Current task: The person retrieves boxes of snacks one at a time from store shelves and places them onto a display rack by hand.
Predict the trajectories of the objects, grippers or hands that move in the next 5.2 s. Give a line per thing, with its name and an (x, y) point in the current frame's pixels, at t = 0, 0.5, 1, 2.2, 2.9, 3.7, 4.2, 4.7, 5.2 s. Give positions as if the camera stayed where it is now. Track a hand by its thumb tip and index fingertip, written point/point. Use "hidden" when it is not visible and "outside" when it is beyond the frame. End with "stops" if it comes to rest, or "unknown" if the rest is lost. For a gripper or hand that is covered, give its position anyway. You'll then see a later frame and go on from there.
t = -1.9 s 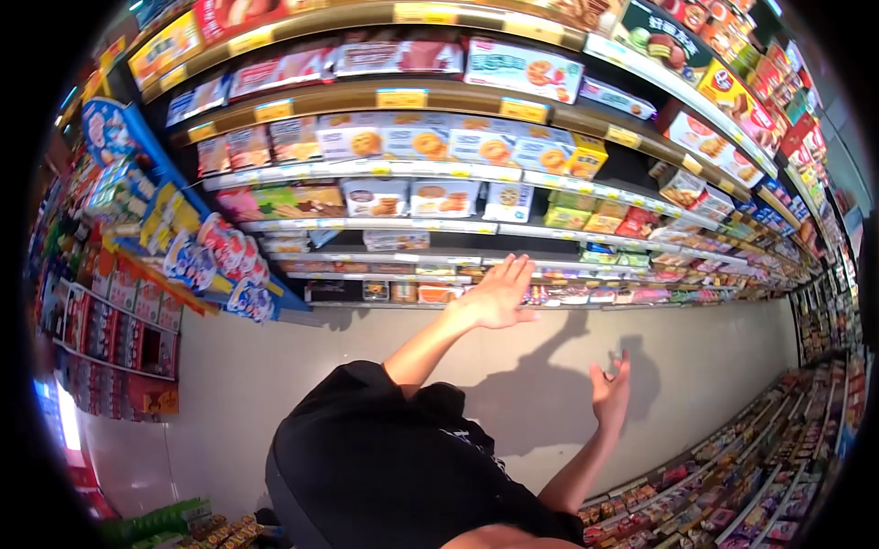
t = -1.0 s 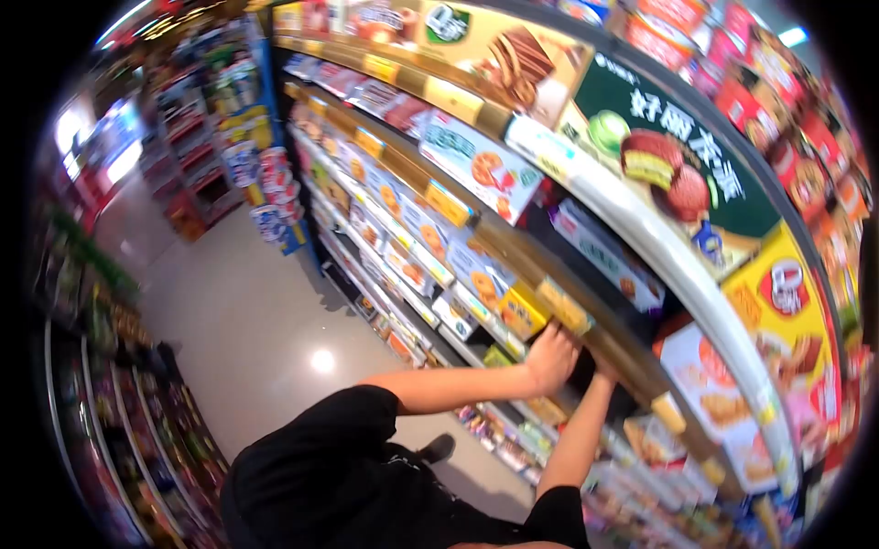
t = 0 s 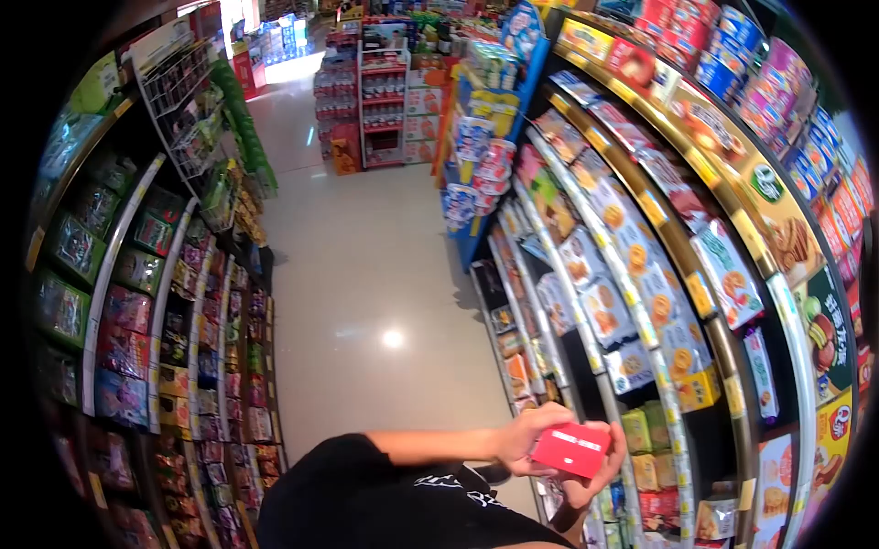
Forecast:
red Orion pie box: (571, 449) (276, 285) (260, 169) (298, 65) (352, 50) (376, 52) stops
left hand: (553, 473)/(574, 419) (265, 281)/(270, 265) (251, 162)/(255, 160) (295, 60)/(297, 57) (351, 45)/(347, 45) (376, 53)/(369, 55) (378, 54)/(373, 55) (379, 53)/(376, 51) (380, 66)/(388, 65)
right hand: (566, 471)/(612, 425) (270, 306)/(305, 258) (254, 182)/(283, 161) (293, 72)/(315, 68) (350, 53)/(360, 51) (378, 52)/(384, 53) (380, 55)/(386, 54) (397, 54)/(405, 52) (372, 91)/(378, 96)

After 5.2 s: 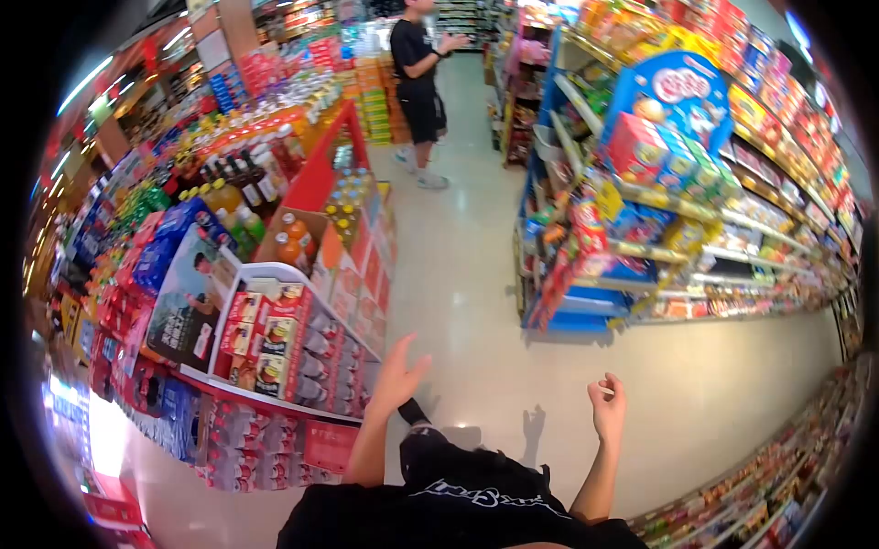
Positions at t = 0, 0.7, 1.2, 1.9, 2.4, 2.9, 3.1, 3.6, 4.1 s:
yellow custard pie box: hidden hidden (786, 225) (786, 225) (786, 225) (786, 225) (786, 225) (788, 224) (795, 245)
left hand: (425, 361)/(408, 336) (693, 404)/(702, 360) (767, 383)/(776, 351) (793, 319)/(787, 300) (792, 299)/(785, 284) (799, 245)/(796, 231) (798, 233)/(796, 220) (794, 230)/(793, 225) (803, 256)/(806, 249)
right hand: (589, 388)/(606, 374) (707, 435)/(739, 408) (762, 399)/(776, 392) (795, 331)/(797, 324) (799, 319)/(799, 317) (803, 265)/(805, 260) (800, 244)/(802, 237) (790, 228)/(790, 218) (800, 254)/(800, 237)

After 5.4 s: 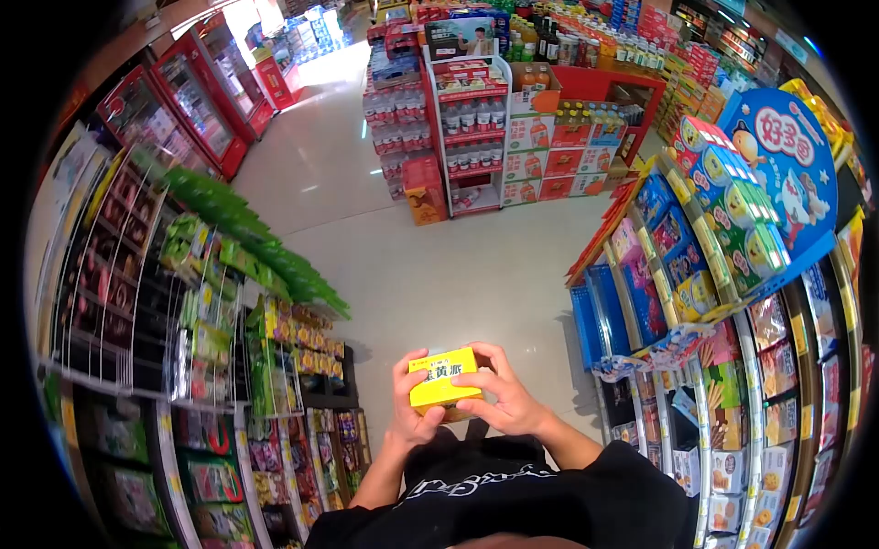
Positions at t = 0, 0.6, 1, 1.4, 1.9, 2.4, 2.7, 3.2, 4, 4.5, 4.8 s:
yellow custard pie box: (445, 380) (446, 159) (460, 116) (494, 79) (504, 70) (497, 59) stops
left hand: (444, 410)/(424, 369) (425, 149)/(433, 145) (439, 104)/(445, 105) (480, 68)/(477, 74) (501, 68)/(492, 66) (489, 58)/(486, 54) (487, 59)/(484, 58) (488, 58)/(484, 58) (475, 50)/(478, 53) (477, 121)/(488, 128) (481, 161)/(502, 167)
right hand: (458, 408)/(452, 381) (445, 153)/(461, 130) (467, 115)/(481, 102) (506, 74)/(511, 68) (507, 65)/(517, 62) (492, 57)/(505, 51) (491, 61)/(502, 52) (491, 63)/(502, 53) (498, 70)/(519, 62) (479, 166)/(507, 183) (445, 221)/(463, 253)

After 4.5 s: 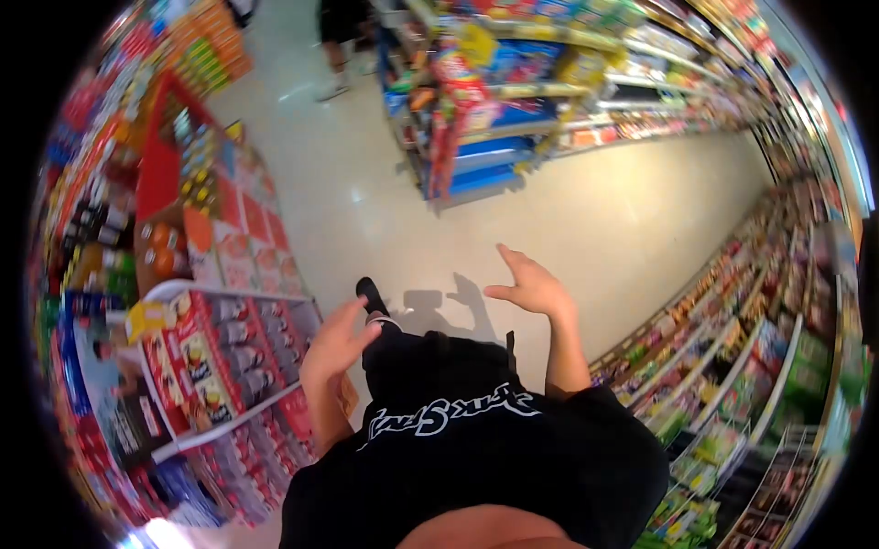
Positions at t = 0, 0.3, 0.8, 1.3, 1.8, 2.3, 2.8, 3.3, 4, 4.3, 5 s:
yellow custard pie box: hidden hidden hidden hidden hidden (693, 50) (693, 50) (700, 53) (710, 58) (723, 82) (720, 181)
left hand: (368, 320)/(356, 300) (484, 288)/(465, 259) (639, 244)/(625, 225) (690, 211)/(681, 199) (720, 157)/(712, 146) (701, 132)/(690, 122) (714, 74)/(711, 61) (695, 49)/(694, 45) (707, 60)/(707, 56) (719, 88)/(722, 79) (723, 183)/(710, 185)
right hand: (490, 292)/(504, 246) (574, 315)/(594, 286) (681, 291)/(689, 284) (698, 273)/(700, 275) (736, 188)/(739, 188) (729, 158)/(729, 157) (722, 99)/(724, 94) (696, 56)/(693, 49) (704, 59)/(709, 54) (718, 84)/(723, 76) (727, 173)/(717, 171)

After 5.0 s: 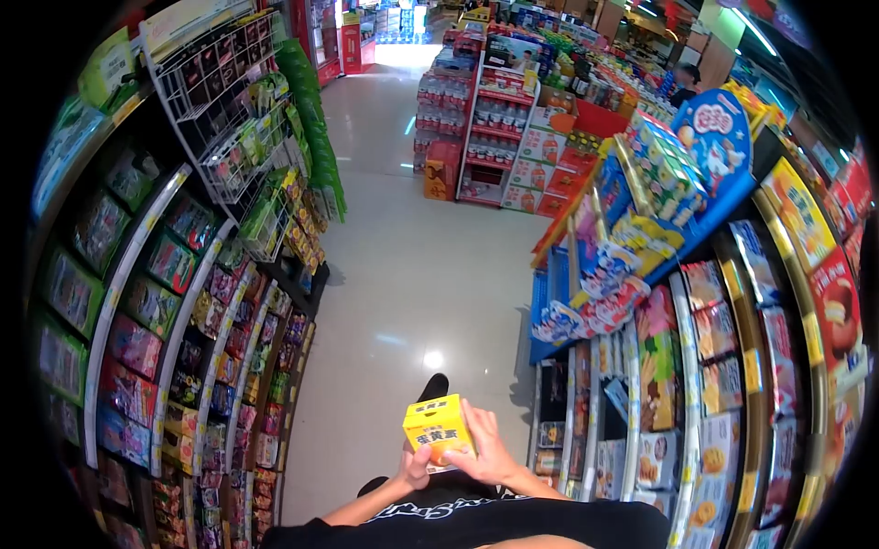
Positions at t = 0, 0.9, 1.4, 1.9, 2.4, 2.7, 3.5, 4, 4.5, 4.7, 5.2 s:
yellow custard pie box: (438, 430) (463, 180) (480, 111) (479, 86) (497, 60) (496, 59) (488, 67) (489, 64) (489, 66) (489, 66) hidden
left hand: (427, 448)/(438, 428) (455, 178)/(448, 174) (470, 107)/(468, 107) (474, 85)/(468, 84) (495, 63)/(490, 58) (494, 60)/(490, 58) (485, 66)/(485, 64) (486, 68)/(486, 65) (472, 96)/(483, 96) (468, 116)/(486, 120) (476, 160)/(497, 171)
right hand: (445, 455)/(467, 400) (468, 188)/(476, 196) (478, 115)/(480, 125) (483, 91)/(483, 95) (503, 66)/(501, 70) (502, 64)/(500, 70) (493, 70)/(497, 74) (488, 70)/(496, 74) (485, 101)/(496, 109) (469, 133)/(480, 147) (421, 167)/(417, 194)

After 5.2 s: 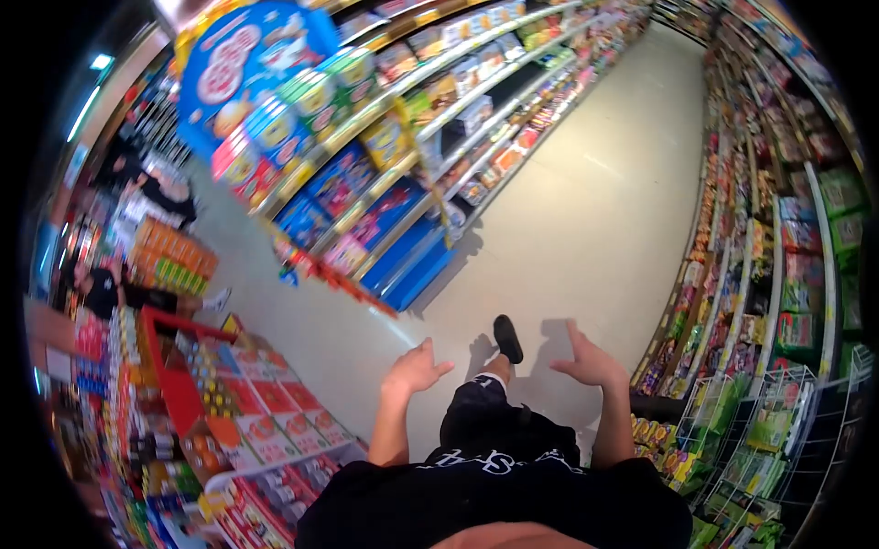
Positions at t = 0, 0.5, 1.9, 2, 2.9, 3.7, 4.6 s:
pale blue Landy cookie box: hidden hidden (516, 4) (516, 4) (517, 5) (569, 29) (633, 167)
left hand: (449, 363)/(424, 338) (552, 178)/(547, 177) (555, 60)/(536, 54) (554, 51)/(536, 45) (527, 6)/(517, 1) (587, 31)/(568, 30) (655, 164)/(650, 186)
right hand: (554, 362)/(575, 318) (626, 207)/(652, 185) (585, 57)/(588, 49) (582, 45)/(585, 37) (528, 4)/outside (577, 22)/(556, 15) (628, 146)/(607, 160)

